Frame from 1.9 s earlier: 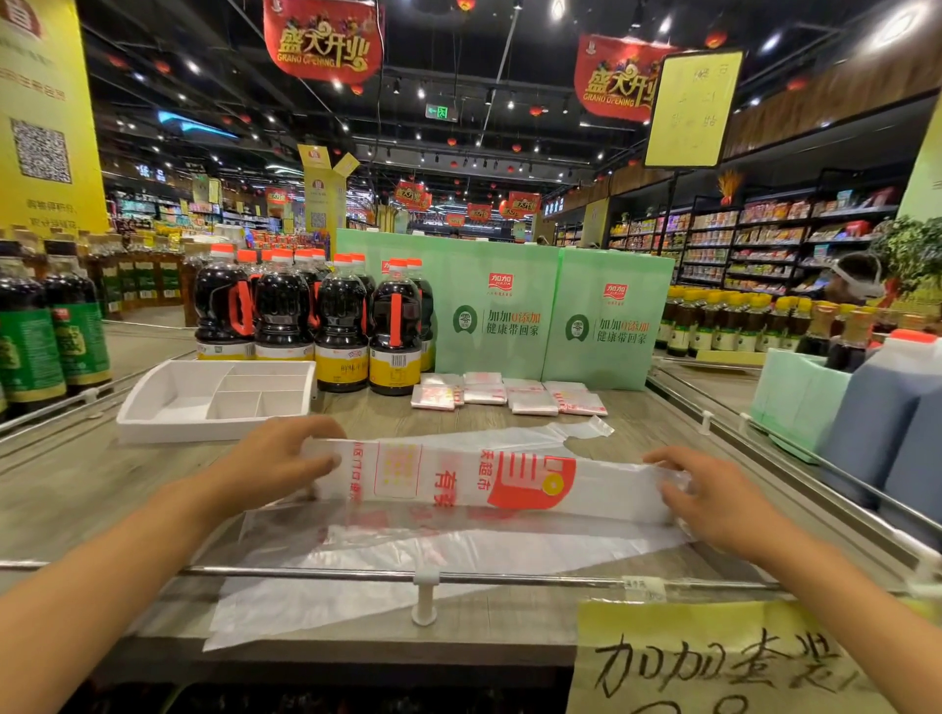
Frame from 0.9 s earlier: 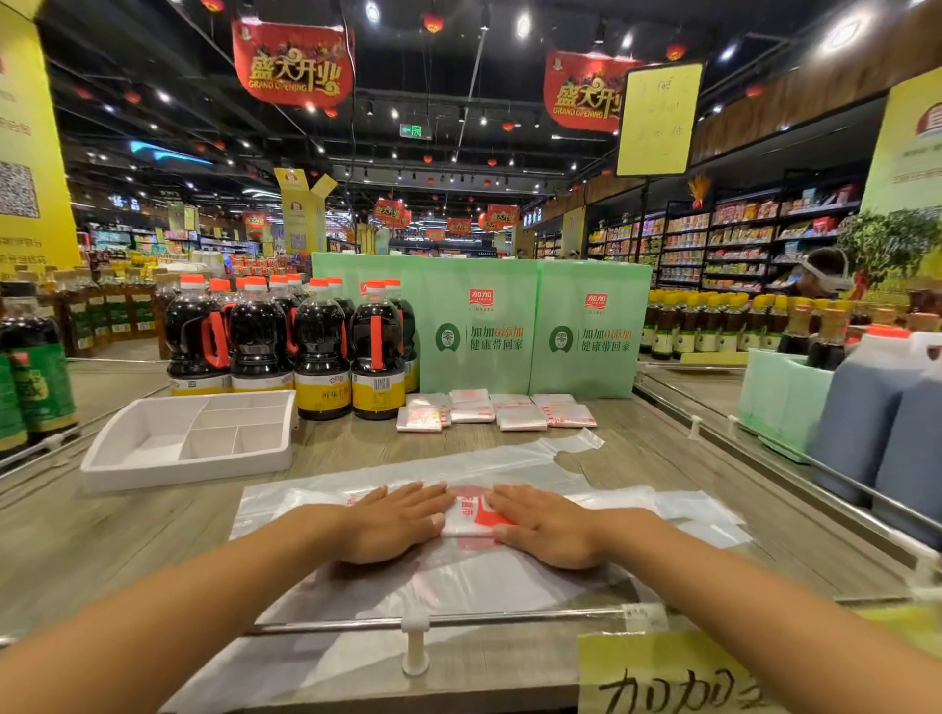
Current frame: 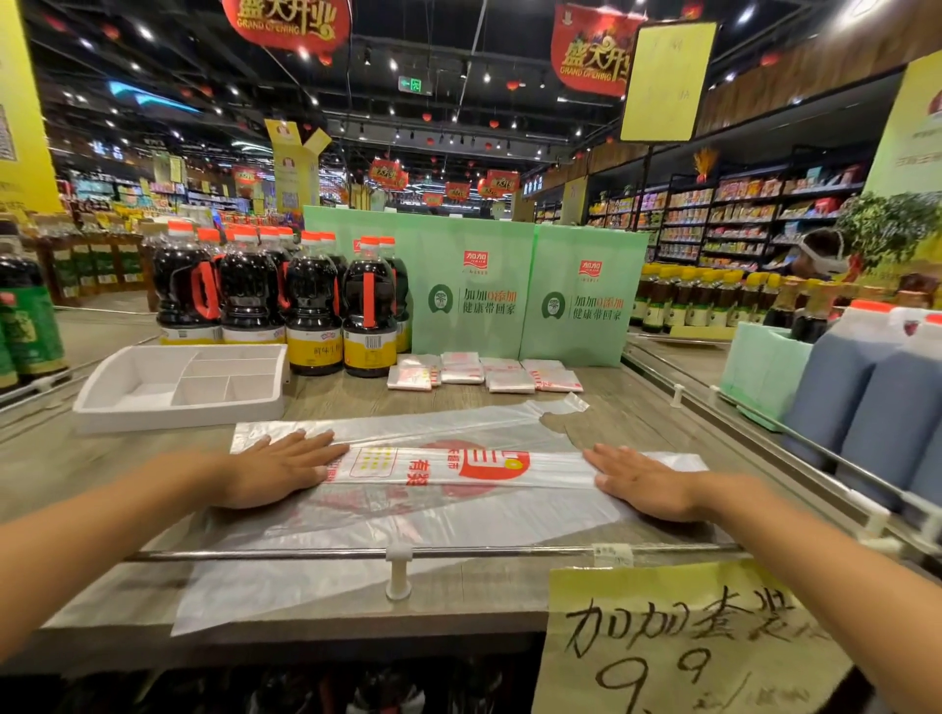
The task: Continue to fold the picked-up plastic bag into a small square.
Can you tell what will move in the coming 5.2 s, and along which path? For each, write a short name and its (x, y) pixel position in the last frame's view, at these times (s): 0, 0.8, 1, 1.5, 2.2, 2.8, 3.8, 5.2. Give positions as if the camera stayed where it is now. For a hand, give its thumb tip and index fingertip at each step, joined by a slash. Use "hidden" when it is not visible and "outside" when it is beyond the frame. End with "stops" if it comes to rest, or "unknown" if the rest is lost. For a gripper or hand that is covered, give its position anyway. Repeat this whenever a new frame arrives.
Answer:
white plastic bag with red print (folded): (464, 467) (466, 466) (483, 464) (473, 463) (462, 454) (450, 456) (472, 459) (455, 455)
left hand: (327, 468)/(348, 442) (318, 459)/(335, 435) (375, 459)/(380, 427) (551, 477)/(558, 437) (535, 462)/(562, 448) (522, 452)/(553, 443) (515, 462)/(519, 440) (489, 461)/(493, 445)
right hand: (596, 477)/(584, 448) (601, 470)/(606, 445) (611, 460)/(608, 428) (667, 477)/(656, 448) (651, 480)/(645, 455) (647, 481)/(646, 461) (685, 437)/(679, 441) (601, 464)/(600, 409)

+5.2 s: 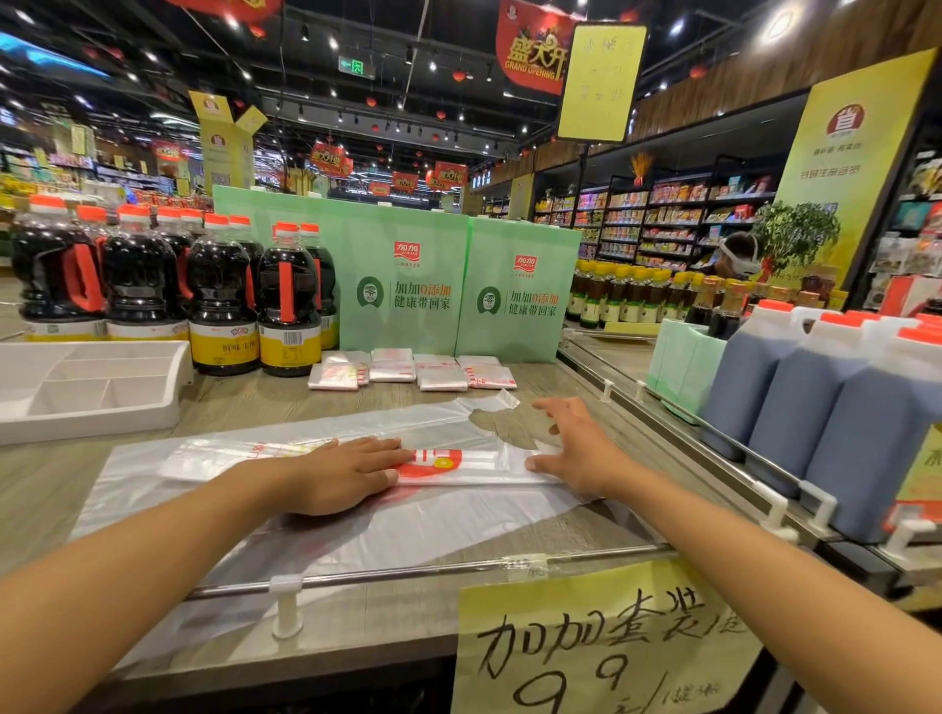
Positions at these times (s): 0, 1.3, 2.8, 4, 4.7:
white plastic bag with red print (folded): (375, 462) (378, 463) (366, 465) (374, 455) (393, 336)
left hand: (408, 469)/(418, 449) (423, 473)/(440, 450) (457, 474)/(467, 448) (313, 422)/(369, 413) (373, 301)/(417, 262)
right hand: (528, 465)/(529, 408) (545, 487)/(507, 468) (548, 491)/(522, 460) (527, 416)/(521, 401) (400, 455)/(389, 441)

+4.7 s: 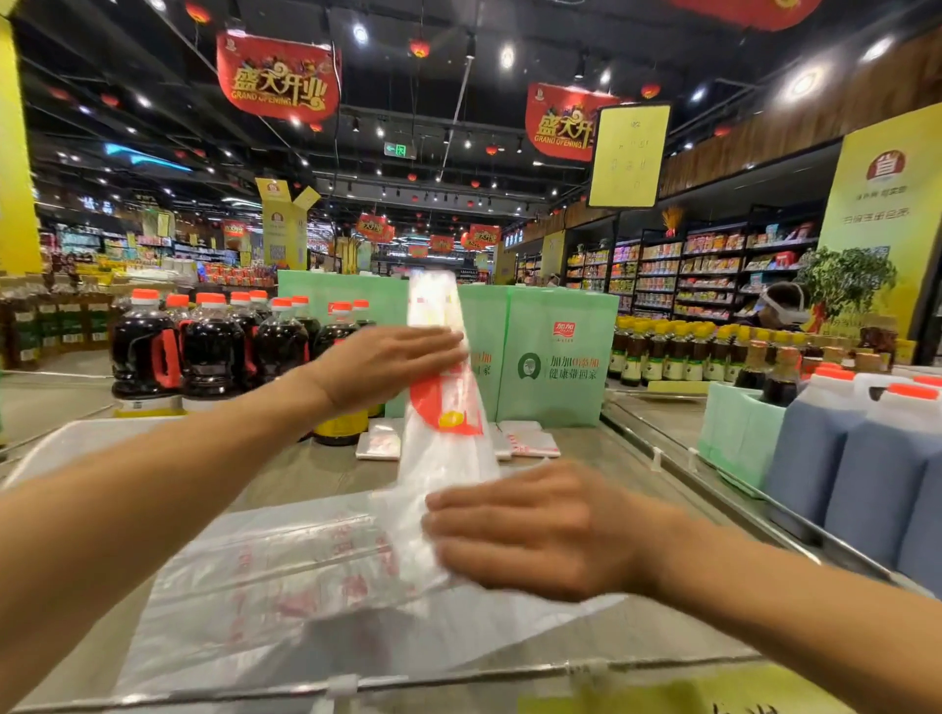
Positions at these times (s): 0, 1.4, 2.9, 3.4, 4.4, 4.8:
white plastic bag with red print (folded): (445, 420) (430, 530) (434, 524) (438, 521) (432, 524) (432, 530)
left hand: (422, 380)/(464, 344) (375, 598)/(393, 584) (404, 598)/(403, 595) (411, 558)/(403, 538) (412, 575)/(417, 552) (410, 584)/(424, 511)
right hand: (457, 550)/(445, 533) (462, 625)/(445, 586) (470, 591)/(458, 592) (478, 552)/(477, 575) (459, 572)/(446, 533) (463, 581)/(449, 545)

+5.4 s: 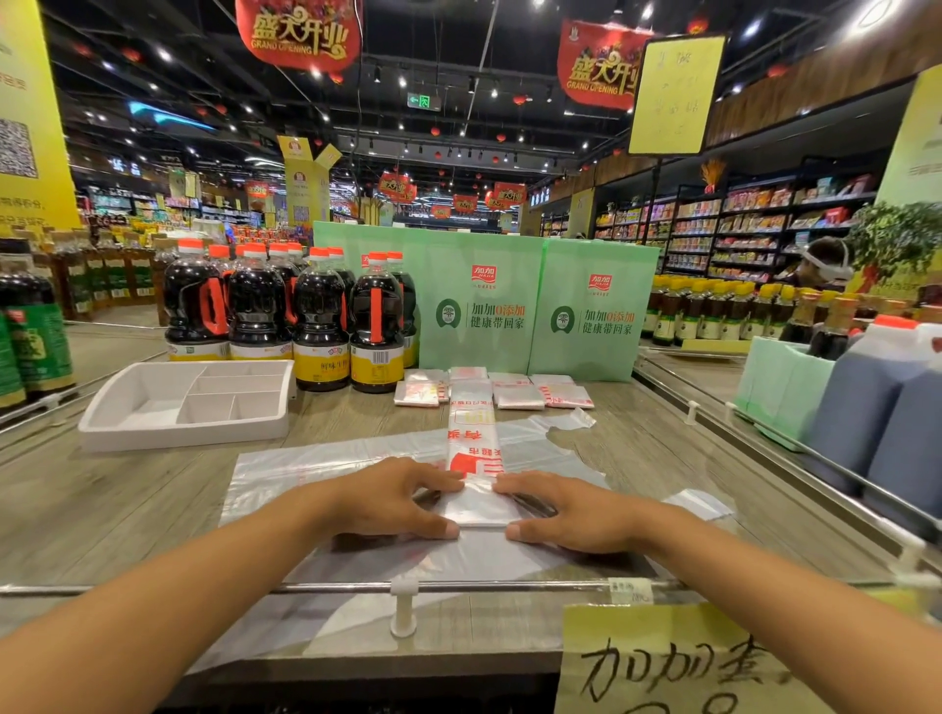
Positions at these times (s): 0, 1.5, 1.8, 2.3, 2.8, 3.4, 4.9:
white plastic bag with red print (folded): (474, 465) (477, 473) (474, 469) (472, 471) (475, 475) (479, 470) (476, 493)
left hand: (460, 527)/(469, 477) (457, 484)/(467, 457) (462, 502)/(466, 476) (458, 514)/(464, 470) (462, 508)/(464, 462) (454, 473)/(464, 416) (460, 529)/(466, 475)
right hand: (505, 527)/(491, 478) (510, 492)/(492, 461) (503, 500)/(488, 478) (506, 505)/(489, 472) (497, 518)/(486, 457) (512, 477)/(501, 409) (497, 525)/(488, 476)

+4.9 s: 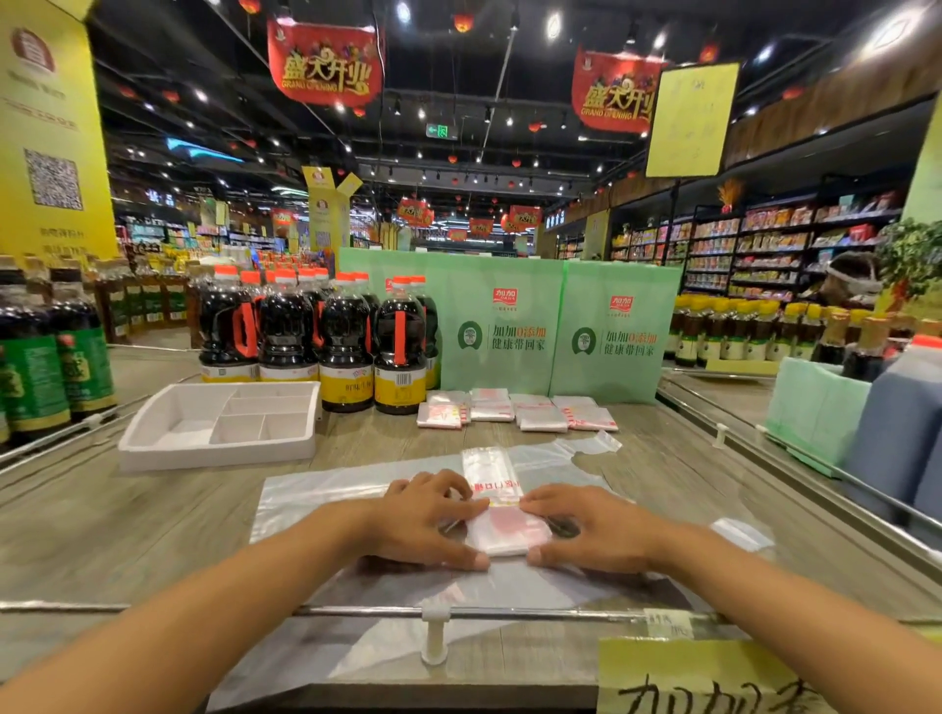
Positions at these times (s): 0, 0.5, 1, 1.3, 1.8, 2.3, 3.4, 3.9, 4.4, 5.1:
white plastic bag with red print (folded): (502, 515) (513, 495) (507, 494) (507, 510) (506, 514) (507, 523) (510, 495) (508, 501) (507, 513) (508, 518)
left hand: (487, 553)/(491, 497) (491, 486)/(498, 481) (483, 488)/(489, 435) (483, 501)/(494, 468) (485, 521)/(492, 495) (484, 547)/(494, 494) (488, 480)/(492, 483) (490, 494)/(498, 442) (481, 509)/(489, 477) (485, 527)/(484, 486)
right hand: (525, 549)/(514, 499) (546, 512)/(528, 450) (541, 500)/(530, 431) (535, 515)/(518, 475) (534, 528)/(520, 494) (540, 554)/(522, 500) (541, 483)/(534, 443) (533, 504)/(517, 460) (532, 516)/(515, 480) (534, 524)/(525, 487)

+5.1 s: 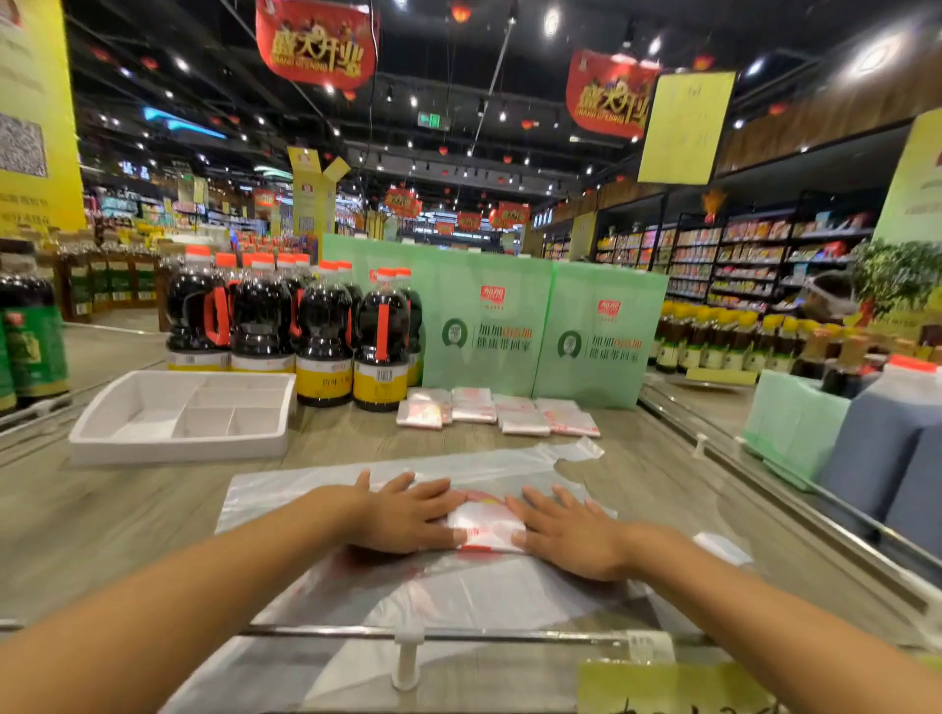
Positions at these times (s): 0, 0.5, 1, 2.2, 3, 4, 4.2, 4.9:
white plastic bag with red print (folded): (487, 526) (486, 524) (479, 524) (460, 424) (459, 428) (475, 435) stops
translucent plastic bag with red logo: (439, 571) (439, 571) (439, 571) (439, 571) (439, 571) (424, 524) (438, 526) (451, 525)
left hand: (463, 535)/(464, 491) (469, 536)/(466, 487) (463, 532)/(466, 484) (418, 505)/(434, 466) (417, 506)/(433, 467) (410, 575)/(413, 516) (411, 583)/(421, 524) (416, 593)/(439, 545)
right hand: (514, 532)/(506, 492) (509, 533)/(507, 489) (496, 545)/(481, 496) (469, 435)/(461, 426) (459, 443)/(463, 424) (529, 557)/(519, 503) (546, 582)/(537, 521) (568, 614)/(536, 546)

